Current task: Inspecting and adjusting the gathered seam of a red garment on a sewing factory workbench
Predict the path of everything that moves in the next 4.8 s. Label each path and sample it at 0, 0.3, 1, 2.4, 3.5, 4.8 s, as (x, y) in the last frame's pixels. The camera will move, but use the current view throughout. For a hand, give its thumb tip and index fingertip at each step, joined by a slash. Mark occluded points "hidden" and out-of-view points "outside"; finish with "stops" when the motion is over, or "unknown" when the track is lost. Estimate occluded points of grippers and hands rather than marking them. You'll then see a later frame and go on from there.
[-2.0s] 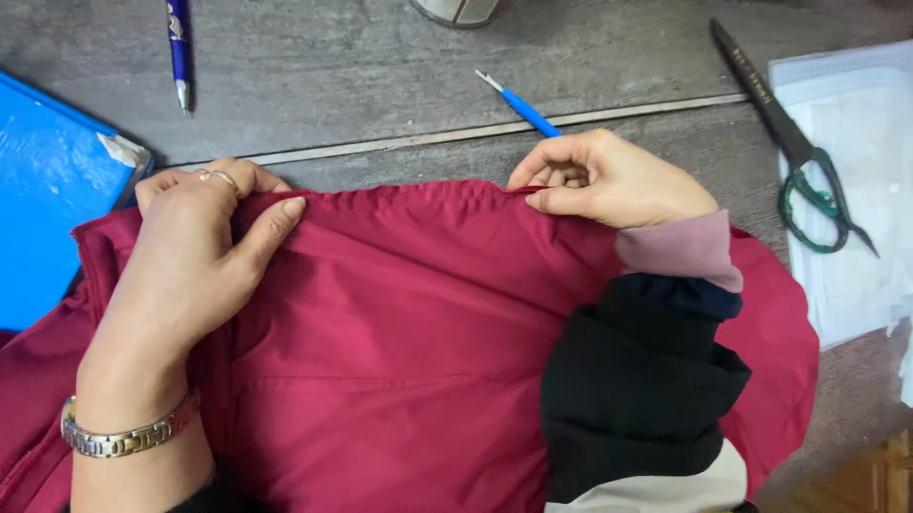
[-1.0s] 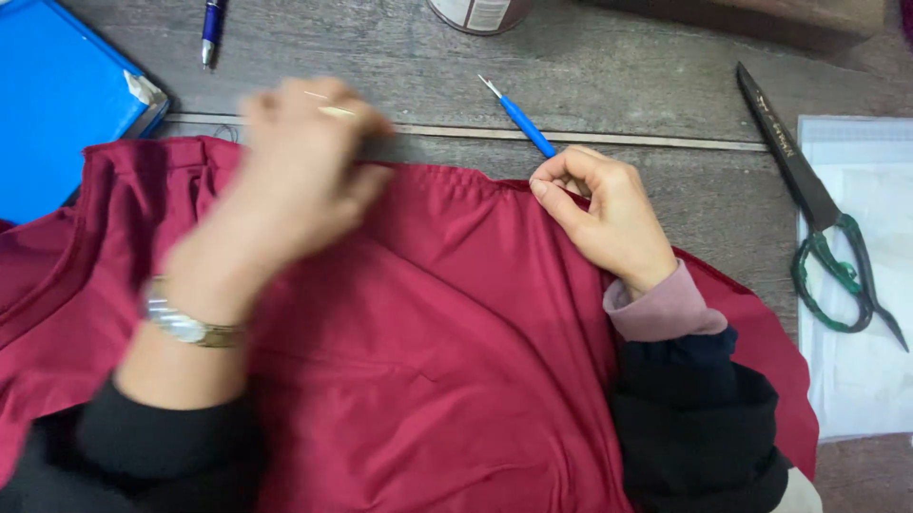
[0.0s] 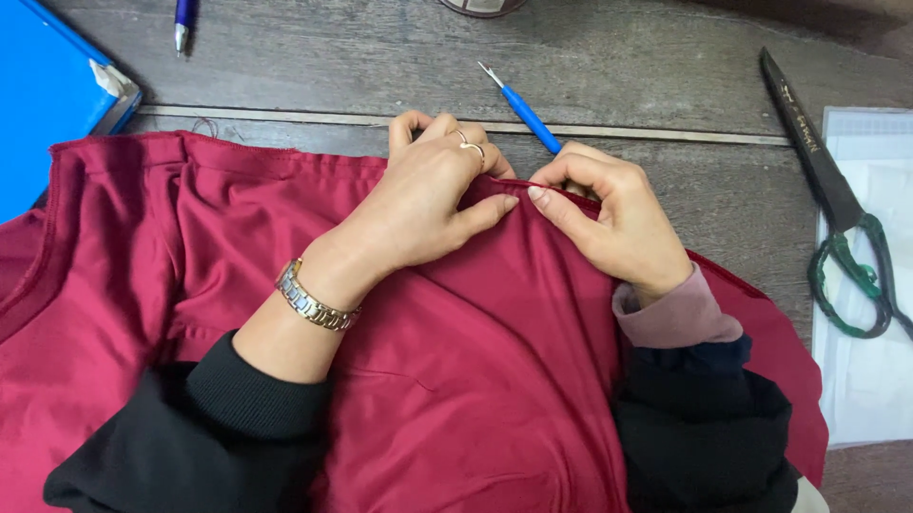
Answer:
left hand: (504, 202)/(502, 188) (509, 197)/(504, 190) (443, 195)/(456, 182) (500, 191)/(501, 195) (474, 195)/(465, 197) (411, 184)/(415, 187)
right hand: (532, 193)/(530, 197) (532, 192)/(532, 200) (540, 186)/(545, 202) (524, 197)/(526, 192) (537, 186)/(542, 197) (542, 186)/(549, 202)

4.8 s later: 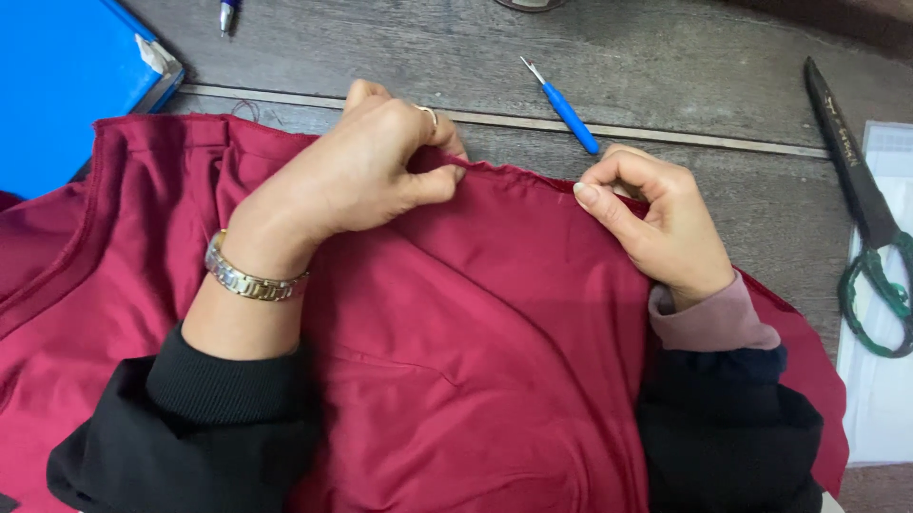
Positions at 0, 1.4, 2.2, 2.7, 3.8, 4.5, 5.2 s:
left hand: (448, 177)/(450, 180) (494, 183)/(499, 157) (513, 187)/(502, 166) (480, 180)/(482, 179) (404, 160)/(407, 173) (522, 201)/(514, 193) (432, 180)/(435, 186)

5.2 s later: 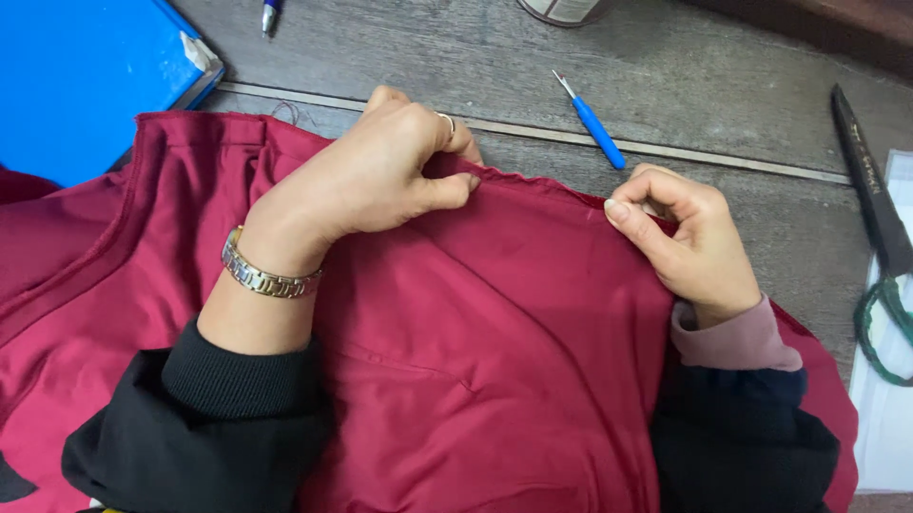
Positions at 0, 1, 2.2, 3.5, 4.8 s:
red garment: (435, 339) (420, 330) (415, 334) (368, 335) (433, 338)
left hand: (459, 186)/(460, 192) (359, 165)/(371, 167) (355, 169)/(348, 180) (328, 145)/(340, 153) (506, 177)/(508, 173)
right hand: (609, 203)/(618, 222) (616, 207)/(620, 221) (619, 205)/(625, 222) (405, 166)/(385, 129) (592, 209)/(586, 201)

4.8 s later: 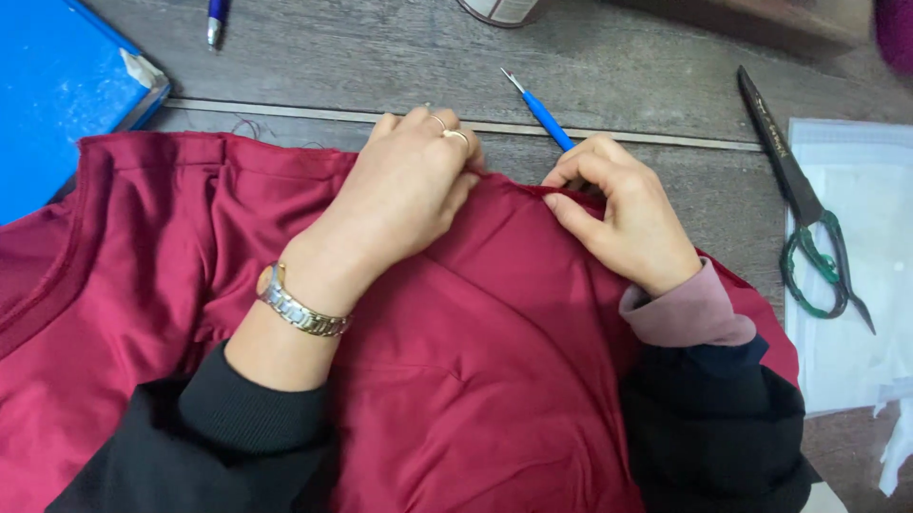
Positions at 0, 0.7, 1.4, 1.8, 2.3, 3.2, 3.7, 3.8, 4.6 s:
red garment: (421, 339) (423, 340) (411, 344) (404, 343) (385, 345) (382, 343) (385, 346) (384, 347) (364, 344)
left hand: (471, 176)/(473, 172) (501, 202)/(499, 193) (416, 191)/(428, 194) (364, 190)/(373, 190) (320, 187)/(319, 190) (281, 172)/(302, 178) (298, 189)/(302, 187) (301, 186)/(314, 183) (288, 155)/(307, 175)
right hand: (554, 197)/(548, 190) (546, 208)/(545, 208) (554, 203)/(556, 211) (555, 205)/(556, 210) (554, 204)/(558, 210) (556, 204)/(561, 210) (558, 204)/(562, 211) (558, 202)/(564, 211) (508, 183)/(502, 149)

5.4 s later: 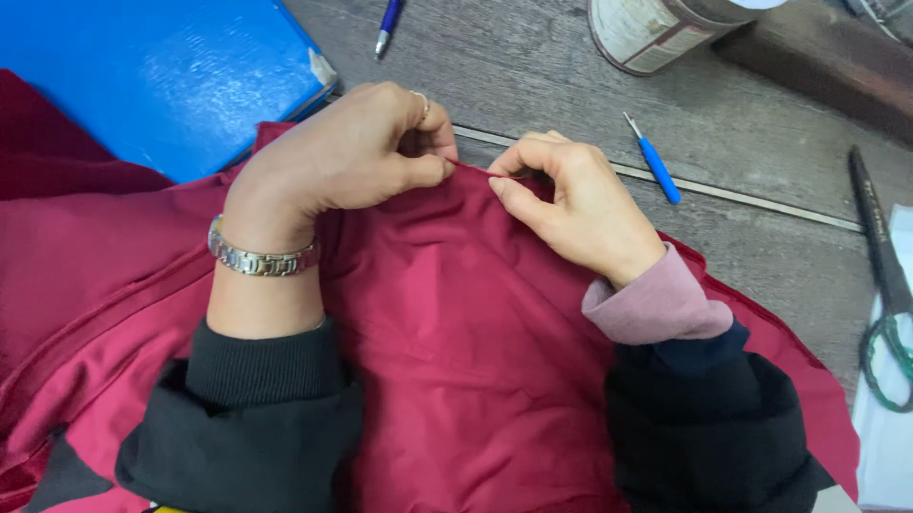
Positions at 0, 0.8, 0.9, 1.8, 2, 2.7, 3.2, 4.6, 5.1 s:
red garment: (449, 335) (477, 339) (476, 340) (509, 351) (510, 350) (504, 350) (496, 349) (492, 370) (449, 228)
left hand: (434, 168)/(445, 175) (428, 161)/(434, 166) (429, 161)/(438, 163) (625, 219)/(617, 220) (627, 216)/(615, 225) (596, 223)/(592, 222) (582, 207)/(568, 195) (611, 240)/(604, 228) (617, 229)/(608, 229)
right hand: (495, 185)/(492, 189) (622, 212)/(612, 194) (605, 220)/(598, 195) (655, 240)/(649, 223) (641, 242)/(649, 228) (659, 231)/(659, 238) (660, 231)/(659, 236) (652, 243)/(653, 238) unknown

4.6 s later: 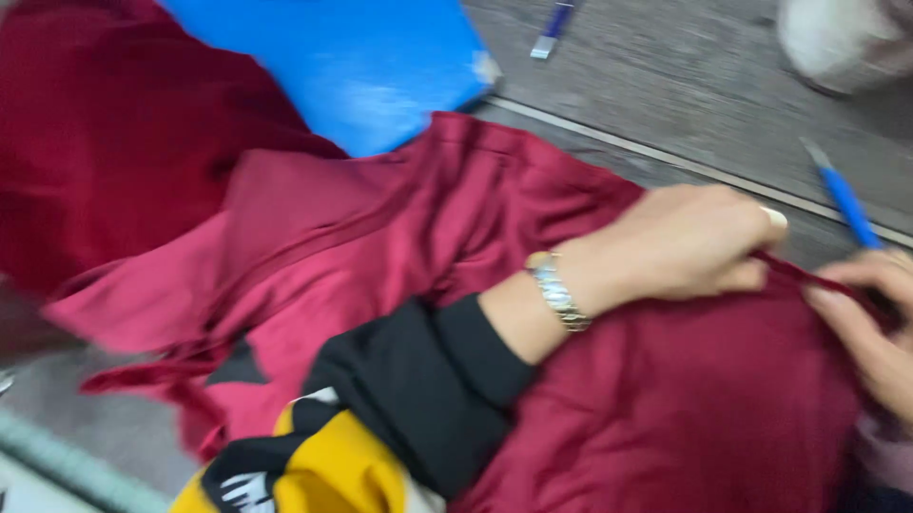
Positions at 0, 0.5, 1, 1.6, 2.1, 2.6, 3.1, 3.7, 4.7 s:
red garment: (585, 385) (564, 235) (596, 378) (593, 368) (593, 371) (597, 375) (593, 370) (591, 363) (569, 350)
left hand: (757, 273)/(750, 258) (765, 267)/(752, 264) (757, 266)/(753, 267) (711, 260)/(692, 249) (739, 268)/(745, 236) (757, 278)/(747, 271) (714, 254)/(717, 253) (645, 219)/(643, 225) (577, 188)/(601, 192)

